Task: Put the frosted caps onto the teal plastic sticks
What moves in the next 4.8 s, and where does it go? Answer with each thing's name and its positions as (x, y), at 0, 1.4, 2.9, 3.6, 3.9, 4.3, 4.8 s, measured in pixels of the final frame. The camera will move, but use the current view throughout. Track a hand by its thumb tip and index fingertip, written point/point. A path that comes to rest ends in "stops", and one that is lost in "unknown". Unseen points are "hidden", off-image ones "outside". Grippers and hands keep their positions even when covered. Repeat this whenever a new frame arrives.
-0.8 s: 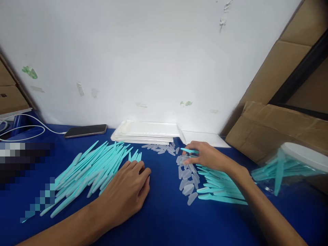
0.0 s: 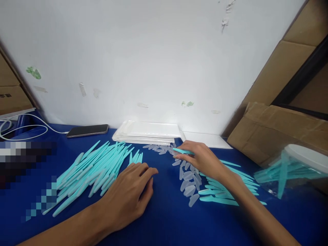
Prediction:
teal plastic stick: (187, 152) (172, 162) (167, 169) (162, 169) (161, 170) (160, 170) (163, 170)
left hand: (152, 179)/(160, 174) (152, 178)/(157, 173) (150, 170)/(157, 162) (154, 176)/(158, 167) (153, 174)/(158, 166) (153, 174)/(159, 166) (152, 172)/(159, 158)
right hand: (175, 156)/(173, 154) (166, 170)/(163, 160) (162, 172)/(162, 168) (164, 169)/(164, 173) (162, 169)/(165, 173) (161, 169)/(163, 173) (159, 174)/(156, 159)

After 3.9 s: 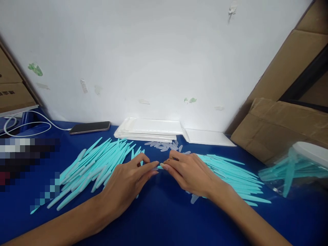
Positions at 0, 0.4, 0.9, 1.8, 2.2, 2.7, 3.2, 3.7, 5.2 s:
teal plastic stick: (163, 167) (162, 167) (166, 167) (168, 166) (171, 166) (168, 167) (167, 167) (161, 160) (167, 161)
frosted cap: (157, 168) (158, 168) (155, 168) (158, 167) (155, 165) (159, 168) (162, 168) (147, 163) (157, 170)
left hand: (155, 171)/(160, 163) (155, 170)/(161, 163) (154, 169)/(161, 155) (152, 170)/(163, 161) (152, 168)/(161, 159) (153, 172)/(163, 163) (155, 174)/(165, 166) (152, 166)/(159, 160) (153, 173)/(163, 160)
right hand: (164, 166)/(167, 170) (163, 166)/(165, 170) (161, 170)/(158, 156) (160, 170)/(158, 141) (162, 168)/(160, 141) (159, 174)/(157, 143) (159, 175)/(156, 146) (166, 164)/(168, 159) (175, 150)/(171, 150)

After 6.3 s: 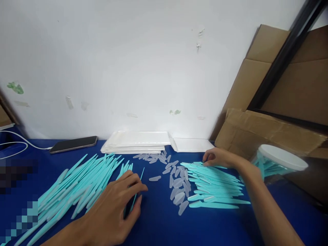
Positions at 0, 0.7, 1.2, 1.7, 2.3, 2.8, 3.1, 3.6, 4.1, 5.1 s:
teal plastic stick: (137, 191) (132, 173) stops
teal plastic stick: hidden (200, 161) (191, 156) (168, 174) (165, 175) (168, 177) (169, 177) (168, 179) (158, 182) (157, 184)
frosted cap: (155, 178) (155, 178) (154, 178) (153, 179) (152, 179) (154, 183) (154, 184) (154, 186) (149, 185) (150, 187)
teal plastic stick: hidden (195, 159) (184, 154) (168, 168) (164, 169) (165, 167) (165, 165) (163, 167) (155, 170) (154, 167)
left hand: (141, 197)/(150, 194) (146, 211)/(159, 184) (147, 203)/(160, 183) (144, 201)/(158, 185) (145, 204)/(157, 184) (143, 207)/(158, 188) (143, 208)/(160, 190) (143, 211)/(160, 191) (143, 201)/(157, 188) (137, 193)/(152, 193)
right hand: (203, 166)/(203, 162) (193, 160)/(197, 160) (184, 154)/(186, 155) (163, 169)/(163, 171) (159, 170)/(160, 173) (160, 168)/(160, 170) (160, 166)/(159, 167) (160, 168)/(158, 168) (153, 173)/(150, 170) (151, 170)/(148, 166)

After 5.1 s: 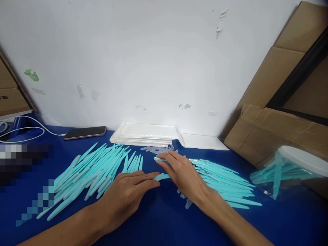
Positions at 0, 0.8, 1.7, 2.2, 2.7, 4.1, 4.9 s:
teal plastic stick: (165, 176) (164, 176) (153, 177) (154, 184) (148, 187) stops
frosted cap: (158, 178) hidden hidden (154, 205) (149, 203) stops
teal plastic stick: (161, 159) (160, 157) (191, 152) (189, 154) (172, 164) (168, 165) (165, 168)
frosted cap: hidden hidden hidden hidden (157, 167) (149, 166) (152, 168)
left hand: (144, 183)/(160, 184) (151, 183)/(162, 176) (148, 189)/(151, 192) (158, 207)/(159, 201) (151, 177)/(155, 167) (144, 167)/(143, 167) (147, 172)/(151, 164)
right hand: (159, 162)/(155, 158) (158, 160)/(155, 155) (183, 155)/(186, 153) (182, 156)/(185, 156) (160, 166)/(159, 166) (164, 164)/(157, 165) (160, 172)/(153, 160)

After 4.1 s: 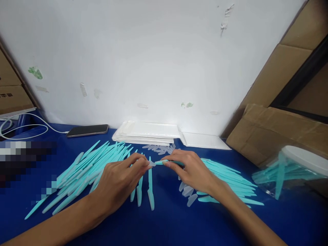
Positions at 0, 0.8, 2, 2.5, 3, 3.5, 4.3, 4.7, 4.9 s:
teal plastic stick: (151, 184) (151, 184) (151, 184) (151, 184) (151, 184) (150, 173) (145, 168) hidden hidden
teal plastic stick: (170, 163) (168, 166) (170, 161) (169, 169) (174, 157) (176, 162) (154, 182) (146, 162) hidden
frosted cap: (152, 164) (155, 166) (154, 163) (156, 170) (162, 155) (166, 147) hidden hidden hidden
left hand: (147, 164)/(145, 165) (150, 170)/(154, 162) (149, 166)/(151, 160) (151, 173)/(156, 167) (149, 172)/(158, 160) (156, 204)/(164, 205) (155, 206)/(168, 205) (156, 193)/(162, 194) (152, 187)/(159, 188)
right hand: (166, 163)/(160, 163) (163, 170)/(156, 158) (168, 164)/(163, 161) (161, 173)/(155, 158) (169, 158)/(170, 152) (172, 151)/(164, 150) (156, 171)/(153, 178) (189, 144)/(188, 145) (200, 155)/(201, 151)

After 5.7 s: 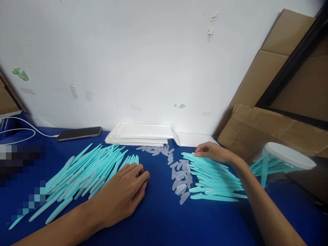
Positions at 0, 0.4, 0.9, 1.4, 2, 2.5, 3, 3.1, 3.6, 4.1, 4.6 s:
teal plastic stick: (205, 156) (209, 156) (192, 141) (185, 150) (186, 138) (183, 156) (180, 158) (179, 157) (180, 147) (180, 160) (175, 160)
left hand: (146, 182)/(149, 185) (147, 183)/(150, 184) (146, 184)/(147, 188) (146, 185)/(147, 189) (146, 184)/(150, 187) (146, 184)/(150, 187) (145, 184)/(147, 187) (145, 182)/(147, 186) (145, 184)/(147, 188) (145, 184)/(147, 189) (144, 180)/(152, 177)
right hand: (194, 155)/(196, 157) (193, 149)/(196, 151) (190, 138)/(190, 141) (181, 146)/(182, 150) (185, 135)/(185, 142) (175, 166)/(175, 163) (172, 161)/(174, 162) (172, 160)/(173, 161) (176, 148)/(175, 149) (171, 167)/(173, 165) (173, 160)/(170, 160)

